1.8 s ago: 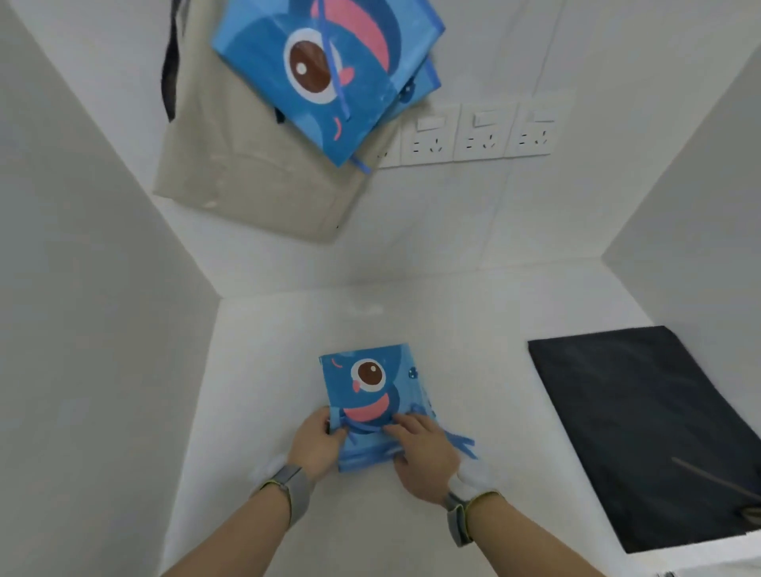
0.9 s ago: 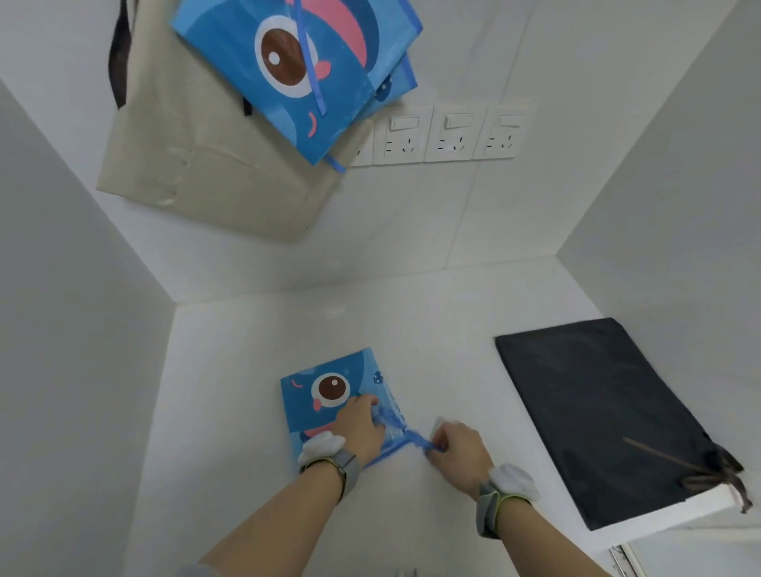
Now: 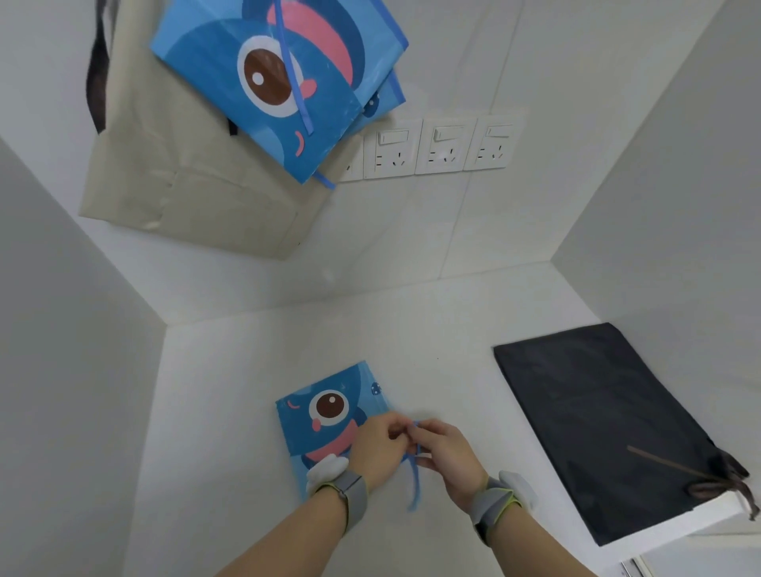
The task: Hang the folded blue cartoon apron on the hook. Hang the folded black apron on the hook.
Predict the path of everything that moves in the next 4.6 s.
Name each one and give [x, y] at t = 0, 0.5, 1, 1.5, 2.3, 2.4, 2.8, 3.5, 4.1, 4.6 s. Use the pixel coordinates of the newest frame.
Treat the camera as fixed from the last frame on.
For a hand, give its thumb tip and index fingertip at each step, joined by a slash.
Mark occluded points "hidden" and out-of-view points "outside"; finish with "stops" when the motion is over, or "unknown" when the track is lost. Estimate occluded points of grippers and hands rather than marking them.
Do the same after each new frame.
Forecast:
folded blue cartoon apron: [337, 428] [361, 436] [403, 410] [341, 204] [335, 39] [334, 36] [334, 66] [365, 61] stops
folded black apron: [609, 428] [609, 428] [609, 428] [609, 428] [609, 428] [609, 428] [609, 428] [609, 428] [620, 413] [634, 409]
left hand: [403, 436]/[419, 428] [390, 404]/[417, 384] [413, 356]/[414, 354] [321, 104]/[336, 61] outside outside outside [410, 172]/[432, 155] [546, 422]/[518, 407] [564, 430]/[566, 433]
right hand: [407, 432]/[402, 435] [424, 418]/[425, 420] [440, 339]/[437, 334] [395, 14]/outside outside outside outside [474, 195]/[464, 172] [575, 452]/[571, 415] [581, 447]/[572, 414]

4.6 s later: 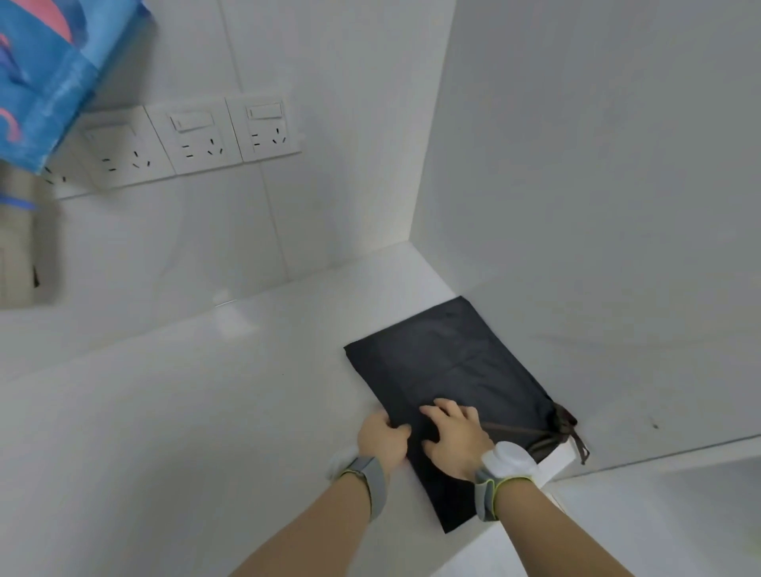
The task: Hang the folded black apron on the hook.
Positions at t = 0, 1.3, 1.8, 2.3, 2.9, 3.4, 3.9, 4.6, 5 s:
folded black apron: [458, 393] [99, 521] [153, 505] [110, 518] [100, 523] [80, 525] [124, 495] outside hidden
left hand: [408, 425]/[412, 427] [197, 527]/[211, 506] [278, 539]/[276, 515] [242, 494]/[251, 490] [242, 524]/[251, 518] [277, 462]/[283, 454] [294, 461]/[321, 446] [257, 357]/[269, 342] [113, 287]/[118, 274]
right hand: [424, 439]/[421, 403] [280, 503]/[251, 479] [315, 513]/[323, 508] [308, 480]/[309, 484] [296, 469]/[285, 455] [268, 495]/[266, 480] [311, 473]/[312, 466] [271, 288]/[256, 299] [93, 191]/[71, 203]

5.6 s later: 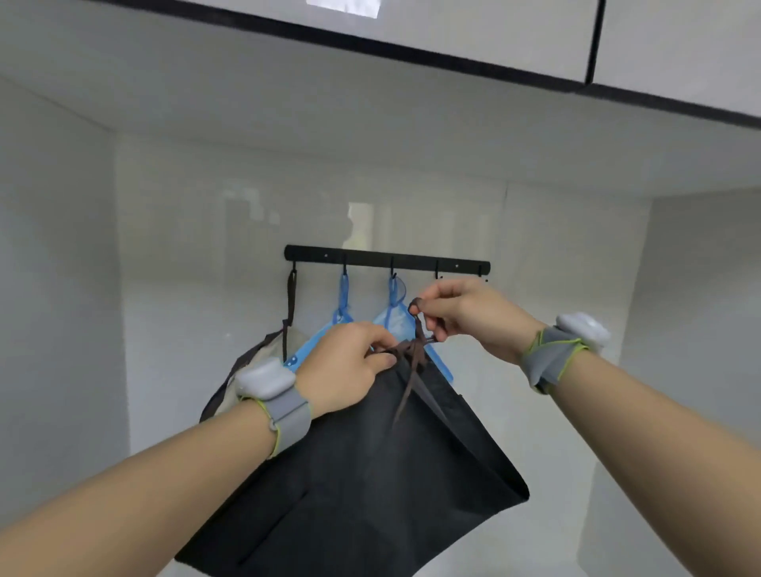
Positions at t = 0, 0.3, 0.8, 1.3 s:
folded black apron: [369, 476] [391, 406] [400, 388] [418, 421]
left hand: [393, 353]/[399, 348] [395, 296]/[404, 290] [392, 298]/[405, 295] [387, 343]/[390, 330]
right hand: [421, 308]/[417, 316] [431, 266]/[423, 271] [444, 268]/[439, 270] [437, 311]/[436, 303]

